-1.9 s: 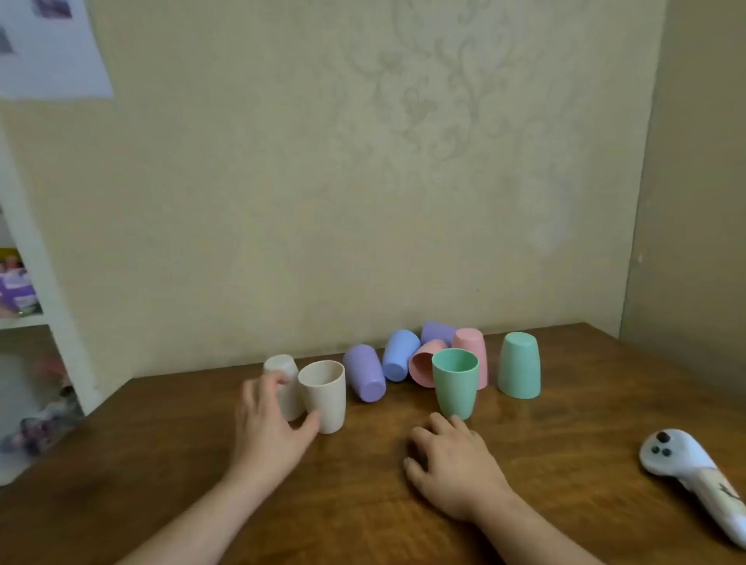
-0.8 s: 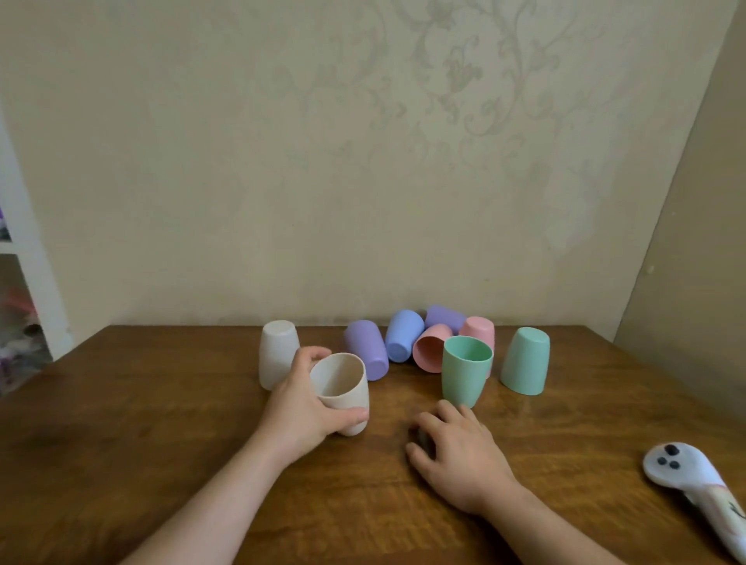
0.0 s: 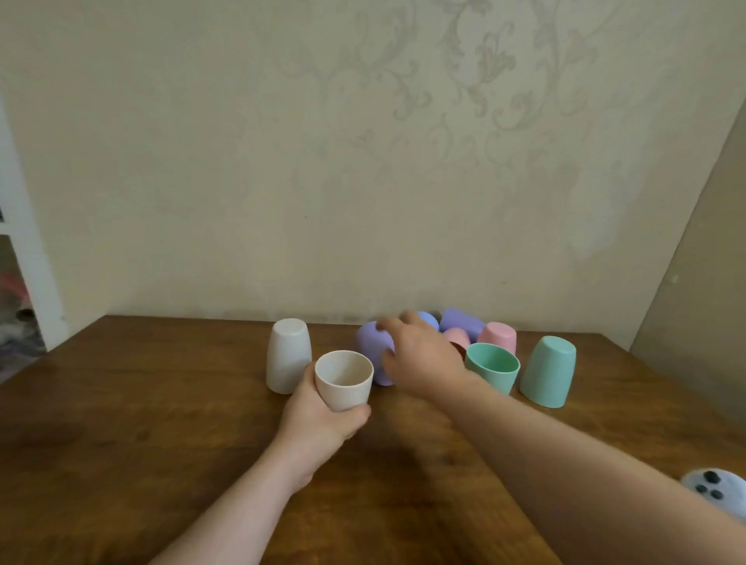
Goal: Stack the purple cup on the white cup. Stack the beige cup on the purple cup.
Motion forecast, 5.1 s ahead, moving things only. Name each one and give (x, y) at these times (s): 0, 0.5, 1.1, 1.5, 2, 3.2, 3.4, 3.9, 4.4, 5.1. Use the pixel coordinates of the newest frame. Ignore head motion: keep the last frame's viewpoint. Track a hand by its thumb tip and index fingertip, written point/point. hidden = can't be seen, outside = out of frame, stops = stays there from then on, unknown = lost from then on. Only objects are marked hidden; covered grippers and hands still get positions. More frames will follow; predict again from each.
white plastic cup: (344, 389) (347, 390) (370, 406) (371, 413) (377, 405) (394, 400) (394, 400) (395, 399) (397, 400) (392, 391)
purple plastic cup: (372, 347) (357, 344) (433, 371) (373, 340) (379, 363) (394, 359) (394, 358) (395, 358) (398, 365) (396, 364)
beige plastic cup: (289, 355) (289, 355) (289, 355) (289, 355) (289, 355) (321, 352) (333, 360) (310, 367) (412, 306) (407, 333)
left hand: (365, 415)/(346, 376) (363, 423)/(353, 381) (395, 434)/(371, 377) (398, 435)/(373, 383) (393, 450)/(374, 380) (314, 377)/(317, 327) (341, 391)/(325, 338) (331, 394)/(297, 357) (422, 323)/(401, 290) (427, 394)/(395, 345)
right hand: (393, 345)/(381, 323) (373, 359)/(370, 329) (413, 396)/(439, 349) (355, 368)/(388, 300) (353, 423)/(380, 369) (370, 411)/(398, 373) (371, 412)/(398, 374) (370, 412)/(399, 369) (371, 411)/(398, 370) (375, 418)/(396, 369)

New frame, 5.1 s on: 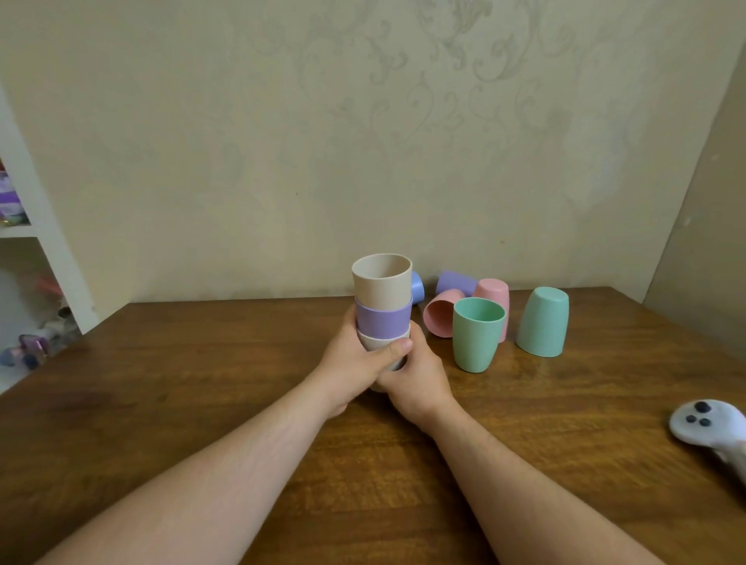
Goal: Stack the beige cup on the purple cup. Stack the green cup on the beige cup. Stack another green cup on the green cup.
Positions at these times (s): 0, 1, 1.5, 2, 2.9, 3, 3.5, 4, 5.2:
white plastic cup: (380, 346) (377, 353) (383, 352) (383, 351) (382, 351) (382, 352) (390, 356) (413, 348) (417, 350)
purple plastic cup: (384, 322) (376, 322) (382, 319) (382, 319) (381, 320) (380, 320) (392, 325) (413, 319) (426, 314)
beige plastic cup: (382, 287) (375, 287) (379, 286) (376, 287) (373, 295) (372, 294) (397, 296) (419, 287) (438, 279)
green plastic cup: (478, 333) (471, 335) (438, 191) (381, 235) (384, 249) (384, 249) (399, 260) (418, 256) (418, 245)
green plastic cup: (543, 323) (543, 323) (543, 323) (543, 323) (543, 323) (543, 323) (543, 323) (535, 325) (516, 273)
left hand: (411, 345)/(381, 304) (404, 349)/(352, 298) (411, 369)/(370, 327) (410, 366)/(375, 328) (410, 363)/(371, 322) (411, 362)/(372, 322) (417, 360)/(371, 309) (437, 357)/(396, 306) (438, 251)/(400, 233)
right hand: (364, 370)/(384, 326) (449, 329)/(486, 302) (413, 183)/(453, 160) (352, 252)/(386, 218) (355, 266)/(380, 247) (356, 266)/(382, 246) (425, 302)/(448, 267) (531, 344)/(530, 290) (497, 264)/(525, 262)

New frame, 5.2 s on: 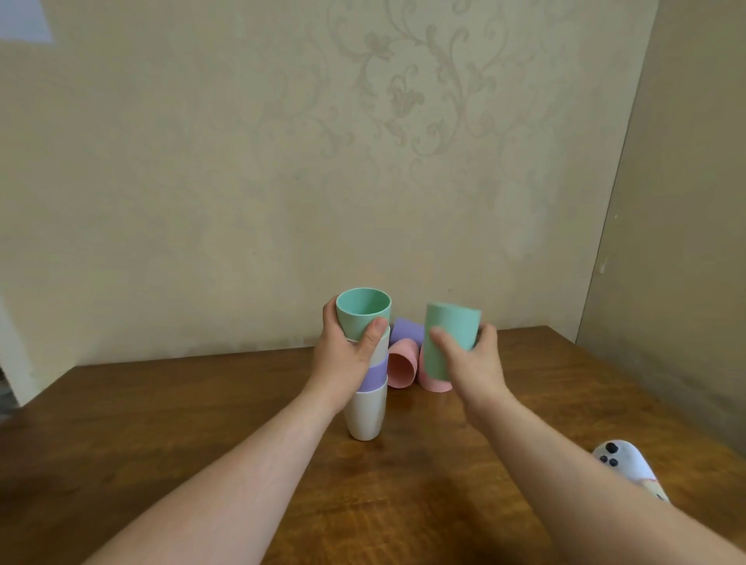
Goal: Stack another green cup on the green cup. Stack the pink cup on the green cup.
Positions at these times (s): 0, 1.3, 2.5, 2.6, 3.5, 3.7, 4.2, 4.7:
white plastic cup: (366, 412) (344, 398) (346, 411) (344, 411) (343, 412) (343, 412) (344, 409) (343, 393)
purple plastic cup: (374, 376) (353, 366) (356, 379) (350, 377) (346, 377) (346, 376) (352, 374) (353, 360)
beige plastic cup: (379, 351) (334, 336) (341, 348) (355, 353) (355, 349) (355, 349) (340, 342) (339, 331)
green plastic cup: (362, 317) (330, 311) (342, 323) (341, 322) (333, 315) (335, 315) (339, 322) (339, 312)
green plastic cup: (449, 339) (328, 278) (340, 289) (341, 289) (332, 293) (331, 296) (337, 291) (339, 281)
pink plastic cup: (431, 380) (431, 380) (446, 382) (453, 381) (316, 232) (319, 242) (327, 251) (334, 241)
left hand: (382, 319)/(349, 300) (364, 338)/(324, 312) (368, 350)/(325, 307) (367, 331)/(316, 288) (364, 302)/(342, 290) (367, 307)/(342, 292) (369, 328)/(334, 300) (365, 321)/(335, 294)
right hand: (434, 329)/(460, 324) (425, 301)/(437, 280) (434, 402)/(463, 373) (440, 394)/(467, 372) (316, 264)/(342, 229) (323, 278)/(338, 250) (349, 256)/(350, 246) (420, 374)/(386, 337)

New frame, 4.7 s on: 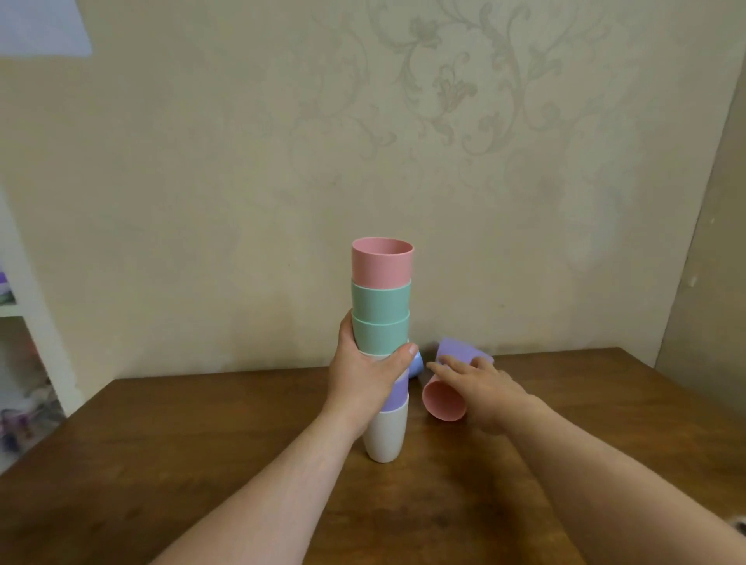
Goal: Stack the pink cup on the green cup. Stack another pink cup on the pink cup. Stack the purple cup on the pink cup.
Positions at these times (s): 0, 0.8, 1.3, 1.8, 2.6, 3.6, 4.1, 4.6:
purple plastic cup: (396, 394) (383, 397) stops
green plastic cup: (380, 337) (394, 337) (394, 339) (392, 341) (395, 338) (386, 339) stops
green plastic cup: (381, 303) (374, 304) (399, 313) (397, 317) (376, 298) (395, 310) (393, 305) (395, 313)
pink plastic cup: (382, 266) (379, 267) (375, 268) stops
pink plastic cup: (444, 396) (456, 413) (455, 424) (440, 167) (379, 230) (377, 229) (375, 230) (369, 235)
purple plastic cup: (464, 355) (464, 355) (464, 355) (464, 355) (464, 355) (466, 410) (492, 265) (369, 157)
left hand: (411, 348)/(375, 315) (410, 292)/(352, 258) (406, 274)/(354, 240) (412, 280)/(360, 237) (411, 285)/(380, 261) (414, 271)/(363, 238) (404, 255)/(374, 242) (408, 278)/(377, 247)
right hand: (472, 406)/(432, 361) (439, 433)/(460, 397) (436, 447)/(452, 400) (417, 157)/(459, 139) (358, 243)/(381, 226) (444, 433)/(469, 379) (456, 249)/(484, 244) (342, 198)/(373, 181)

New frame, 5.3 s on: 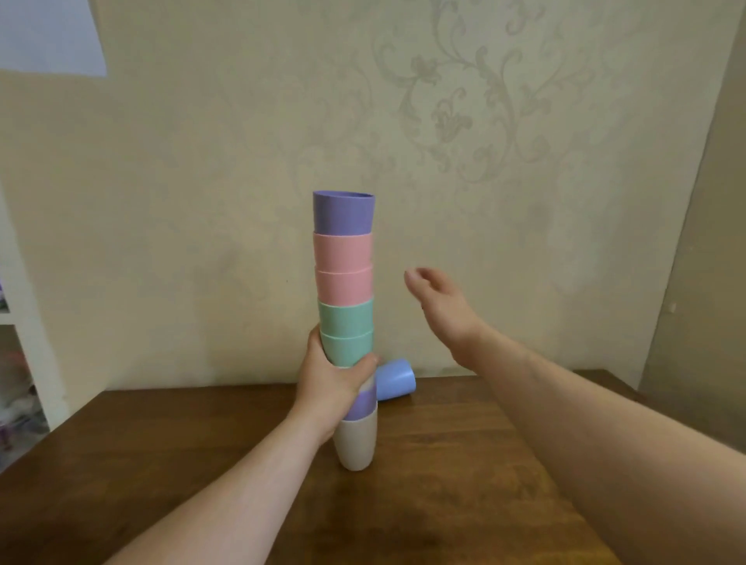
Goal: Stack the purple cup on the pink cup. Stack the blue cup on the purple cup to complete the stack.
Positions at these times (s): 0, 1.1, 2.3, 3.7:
white plastic cup: (357, 441) (352, 443) (386, 510) (381, 407)
purple plastic cup: (362, 403) (360, 408) (397, 462) (382, 379)
beige plastic cup: (367, 382) (367, 387) (406, 433) (382, 355)
green plastic cup: (347, 350) (350, 354) (387, 390) (382, 328)
green plastic cup: (346, 319) (351, 322) (387, 353) (382, 299)
pink plastic cup: (345, 288) (350, 289) (387, 315) (382, 268)
pink plastic cup: (344, 253) (351, 254) (387, 273) (381, 237)
purple plastic cup: (344, 213) (347, 217) (381, 222) (382, 209)
blue plastic cup: (394, 380) (403, 394) (385, 139) (382, 174)
left hand: (376, 357)/(345, 326) (380, 363)/(351, 330) (422, 404)/(386, 356) (391, 439)/(377, 397)
right hand: (406, 272)/(411, 269) (404, 406)/(421, 369) (350, 172)/(380, 162) (368, 422)/(383, 390)

